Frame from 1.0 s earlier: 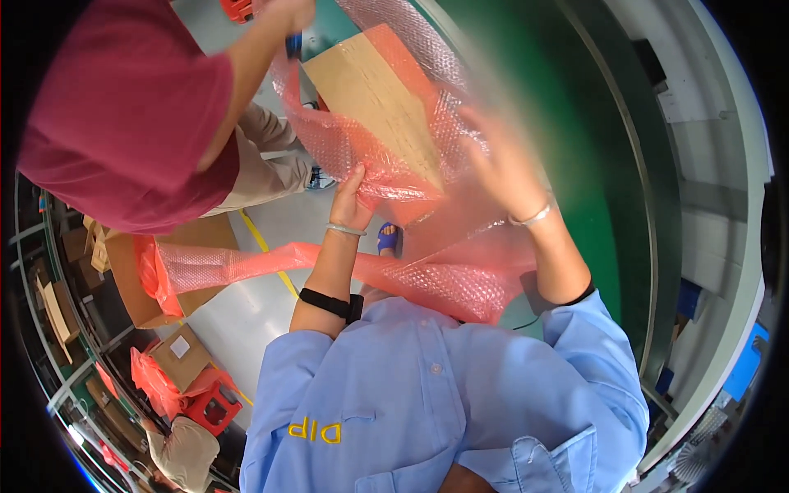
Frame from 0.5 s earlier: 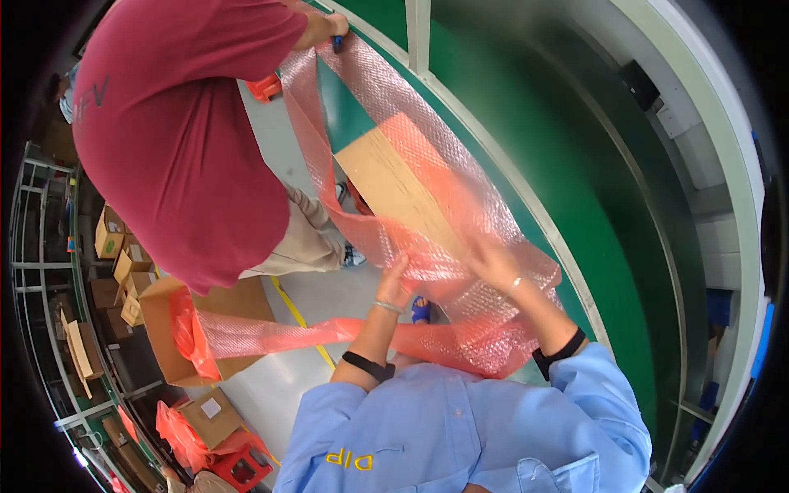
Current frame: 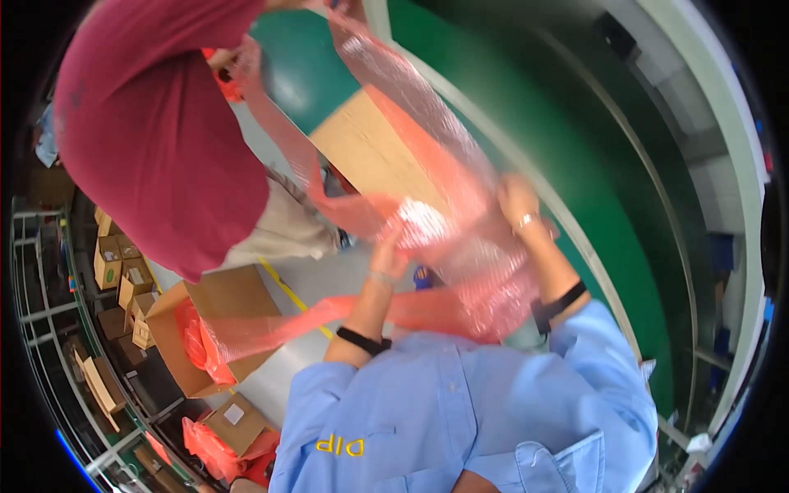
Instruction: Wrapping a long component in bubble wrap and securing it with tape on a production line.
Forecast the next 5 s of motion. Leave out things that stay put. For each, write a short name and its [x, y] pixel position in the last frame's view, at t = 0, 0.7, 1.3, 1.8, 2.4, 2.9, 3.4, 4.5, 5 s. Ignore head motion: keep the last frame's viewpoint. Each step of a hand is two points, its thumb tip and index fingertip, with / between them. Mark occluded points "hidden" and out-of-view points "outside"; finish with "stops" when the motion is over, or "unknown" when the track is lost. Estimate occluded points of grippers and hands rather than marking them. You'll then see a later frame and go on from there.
long pink bubble wrap sheet: [456, 234] [458, 246] [444, 215] [449, 217] [453, 228] [462, 240] [465, 259] [459, 258] [464, 264]
left hand: [400, 226]/[403, 217] [385, 235]/[390, 226] [390, 216]/[396, 202] [389, 225]/[395, 210] [398, 231]/[404, 208] [416, 225]/[420, 197] [401, 228]/[412, 201] [425, 264]/[430, 250] [434, 259]/[441, 246]
right hand: [501, 188]/[505, 180] [488, 223]/[509, 193] [484, 179]/[488, 176] [481, 188]/[478, 186] [498, 202]/[515, 178] [472, 247]/[487, 207] [473, 245]/[480, 191] [499, 221]/[495, 222] [479, 250]/[469, 242]

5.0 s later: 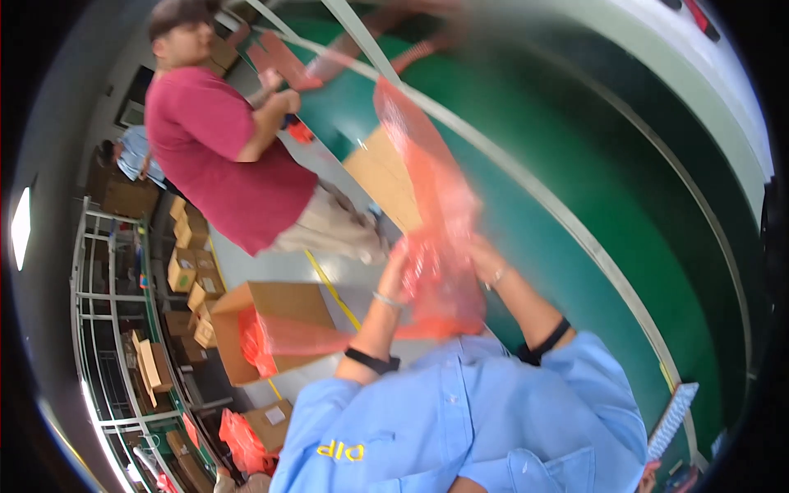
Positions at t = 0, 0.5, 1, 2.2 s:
long pink bubble wrap sheet: [441, 253] [439, 231] [441, 230] [452, 232]
left hand: [408, 245]/[420, 237] [416, 236]/[423, 228] [425, 219]/[437, 214] [422, 211]/[434, 201]
right hand: [454, 240]/[448, 235] [453, 206]/[443, 202] [429, 260]/[428, 249] [472, 229]/[471, 222]

